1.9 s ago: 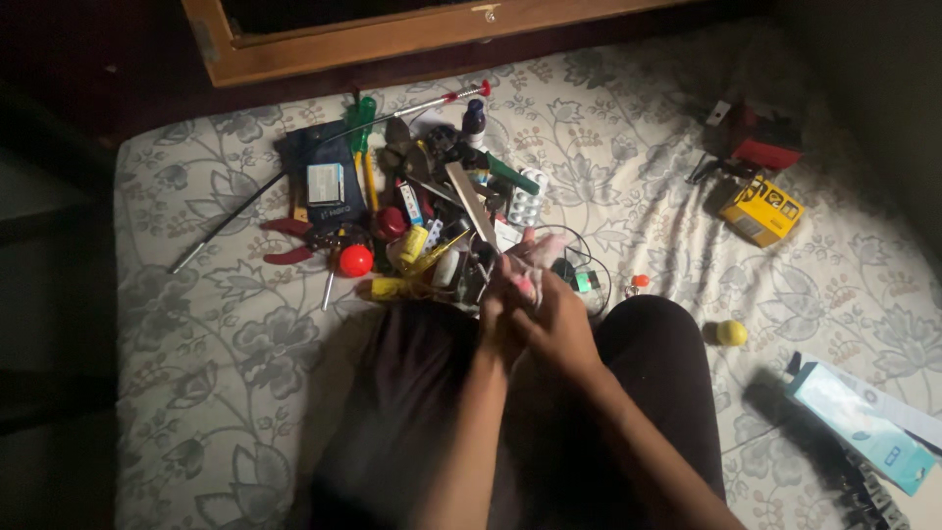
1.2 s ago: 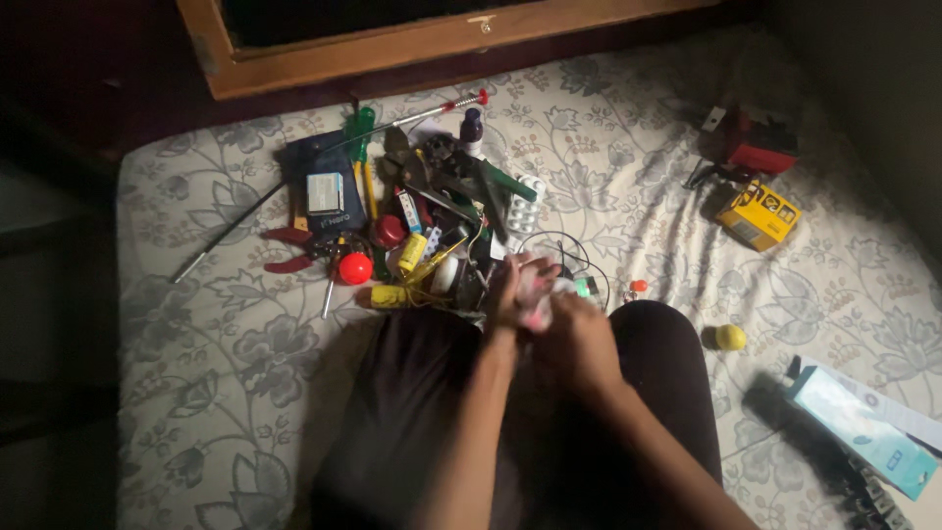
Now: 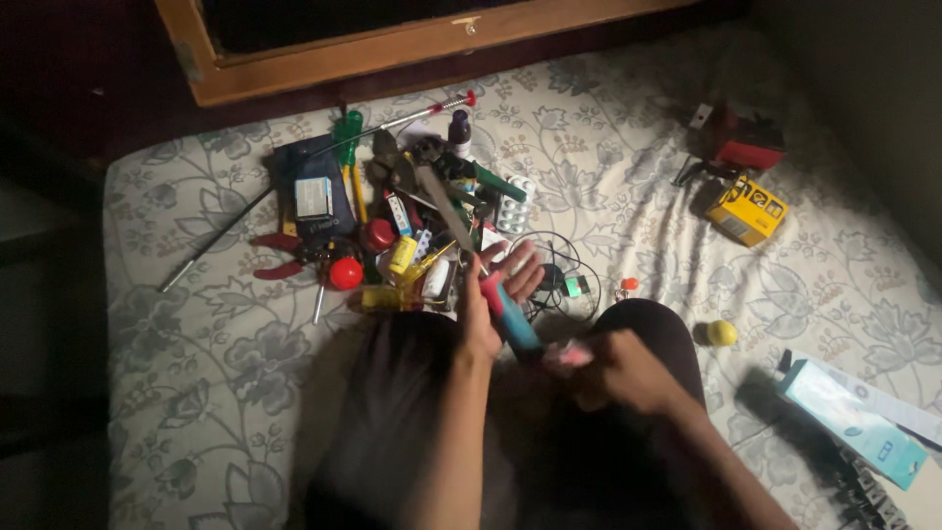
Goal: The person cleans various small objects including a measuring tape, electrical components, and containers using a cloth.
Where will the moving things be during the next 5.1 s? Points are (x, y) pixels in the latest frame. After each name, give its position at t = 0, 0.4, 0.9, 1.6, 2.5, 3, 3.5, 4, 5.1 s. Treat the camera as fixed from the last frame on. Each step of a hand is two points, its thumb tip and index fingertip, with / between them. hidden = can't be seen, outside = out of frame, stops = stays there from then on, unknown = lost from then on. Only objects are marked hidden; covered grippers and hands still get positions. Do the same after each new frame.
pink and white cloth: (565, 356) (509, 299) (523, 220) (649, 205) (647, 215) (592, 247) (525, 274) (511, 237) (576, 280)
metal file with red and teal handle: (483, 271) (476, 265) (526, 275) (529, 260) (469, 195) (465, 227) stops
small shiny metal tool: (720, 175) (720, 175) (720, 175) (720, 175) (644, 198) (517, 260) (487, 249) hidden (511, 268)
left hand: (470, 257)/(504, 248) (474, 258)/(515, 241) (530, 281)/(535, 282) (549, 274)/(522, 264) (491, 229)/(468, 205) (516, 235)/(526, 221) (479, 249)/(510, 239) (497, 273)/(506, 249) (498, 241)/(509, 223)
right hand: (572, 375)/(563, 346) (530, 332)/(520, 293) (517, 256)/(534, 209) (650, 198)/(645, 199) (630, 201)/(643, 210) (601, 237)/(588, 236) (520, 327)/(502, 285) (490, 279)/(484, 236) (582, 264)/(568, 264)

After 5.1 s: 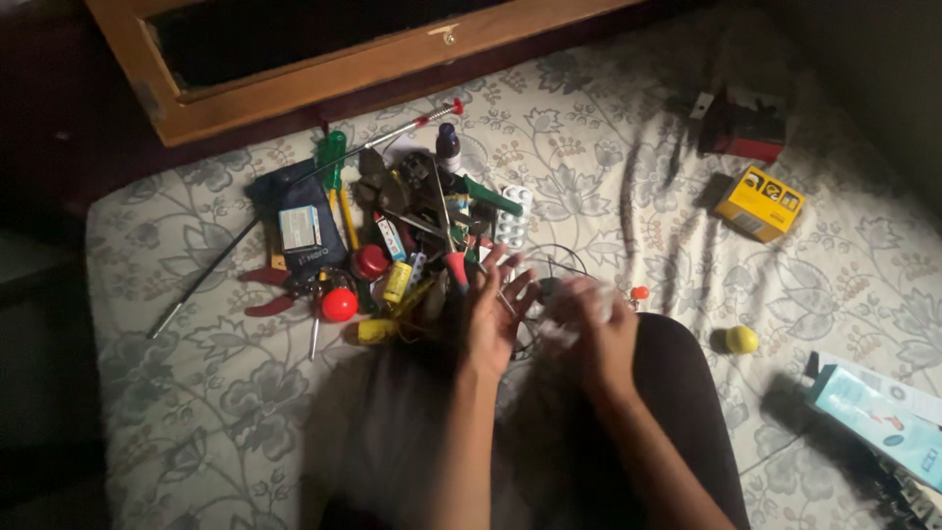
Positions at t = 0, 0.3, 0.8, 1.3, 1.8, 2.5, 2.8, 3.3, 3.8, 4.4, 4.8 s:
pink and white cloth: (577, 309) (607, 270) (513, 315) (533, 318) (548, 250) (599, 347) (539, 377) (532, 361) (545, 328) (544, 280) (599, 319)
small shiny metal tool: (505, 300) (495, 303) (439, 300) (498, 305) (502, 304) (508, 302) (498, 306) (501, 298) (501, 302) stops
left hand: (490, 270)/(502, 247) (480, 272)/(491, 254) (419, 275)/(430, 266) (495, 280)/(522, 262) (502, 285)/(528, 254) (460, 268)/(483, 248) (448, 272)/(470, 240) (464, 286)/(498, 231) (499, 271)/(523, 254) (475, 273)/(514, 248) (462, 271)/(499, 248)
right hand: (582, 293)/(567, 291) (608, 256)/(600, 249) (500, 316)/(508, 303) (538, 304)/(533, 294) (525, 295)/(531, 253) (636, 313)/(623, 302) (528, 338)/(523, 299) (532, 320)/(527, 314) (543, 311)/(545, 300) (523, 348)/(500, 305) (593, 328)/(598, 310)

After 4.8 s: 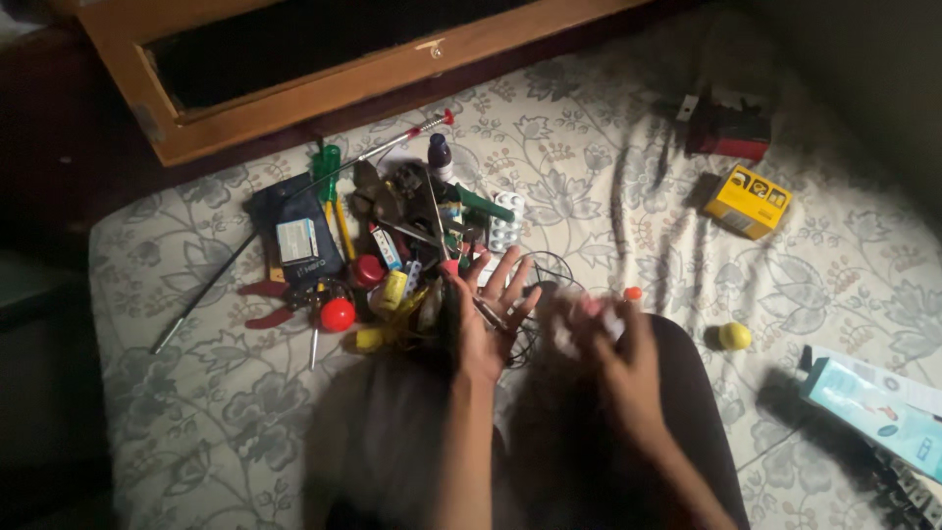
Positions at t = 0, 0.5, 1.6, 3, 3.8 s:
pink and white cloth: (586, 321) (519, 292) (574, 282) (525, 256) (529, 287)
small gray metal plate with hole: (687, 107) (687, 107) (687, 107) (552, 213) (534, 271)
left hand: (451, 278)/(488, 255) (461, 280)/(487, 255) (514, 268)/(510, 253) (519, 252)/(516, 245) (515, 272)/(522, 262)
right hand: (581, 331)/(586, 312) (517, 364)/(493, 311) (599, 272)/(600, 265) (574, 227)/(570, 227) (555, 279)/(551, 279)

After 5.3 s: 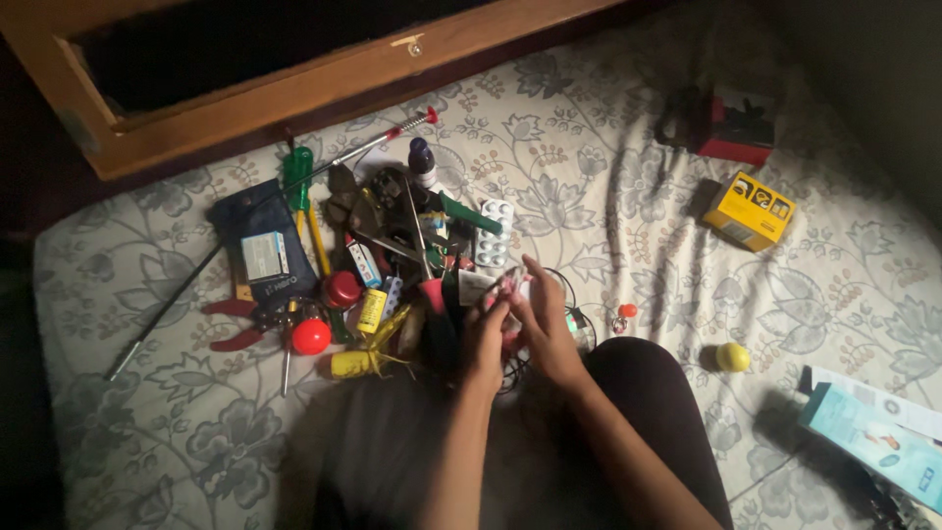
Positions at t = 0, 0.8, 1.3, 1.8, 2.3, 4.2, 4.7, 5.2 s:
pink and white cloth: (509, 302) (516, 311) (528, 306) (517, 293) (515, 298) (494, 288) (509, 340) (505, 345)
small gray metal plate with hole: (515, 283) (491, 260) (491, 260) (491, 260) (491, 260) hidden hidden hidden
thin dark metal tool: (659, 169) (659, 169) (661, 174) (533, 221) (518, 238) stops
yellow Stanley box: (749, 212) (749, 212) (749, 212) (749, 212) (734, 205) (532, 314) (529, 295) (522, 297)
red and black box: (737, 127) (737, 127) (737, 127) (737, 127) (737, 127) hidden (868, 390) (868, 390)
left hand: (506, 296)/(512, 284) (474, 299)/(477, 288) (491, 301)/(492, 287) (479, 287)/(474, 270) (474, 288)/(481, 276) (477, 295)/(469, 271) (486, 293)/(449, 263) (419, 332)/(481, 296)
right hand: (516, 297)/(523, 262) (601, 232)/(592, 229) (668, 168)/(677, 131) (562, 243)/(558, 218) (695, 217)/(743, 185) unknown

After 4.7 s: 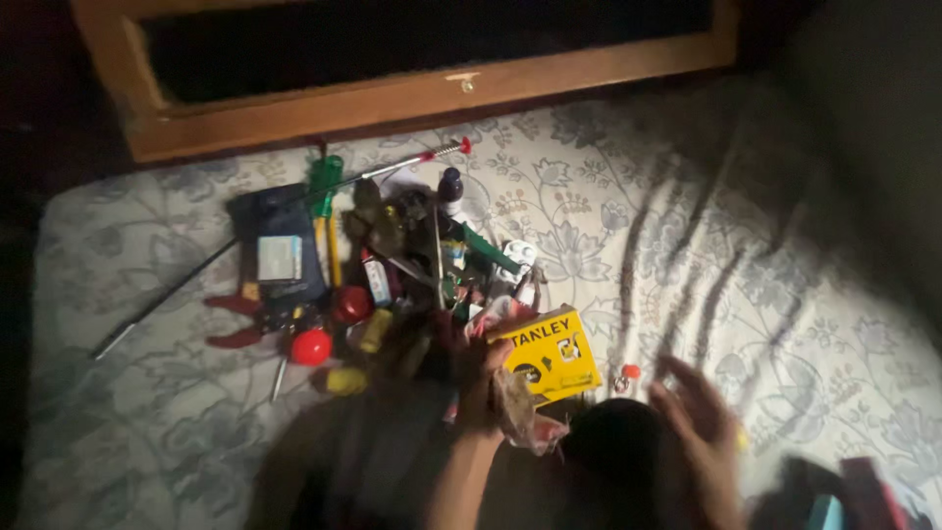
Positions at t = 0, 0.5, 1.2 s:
left hand: (502, 345)/(469, 307) (430, 377)/(498, 349) (495, 390)/(514, 374)
right hand: (668, 391)/(675, 365) (506, 441)/(525, 371) (573, 377)/(534, 362)

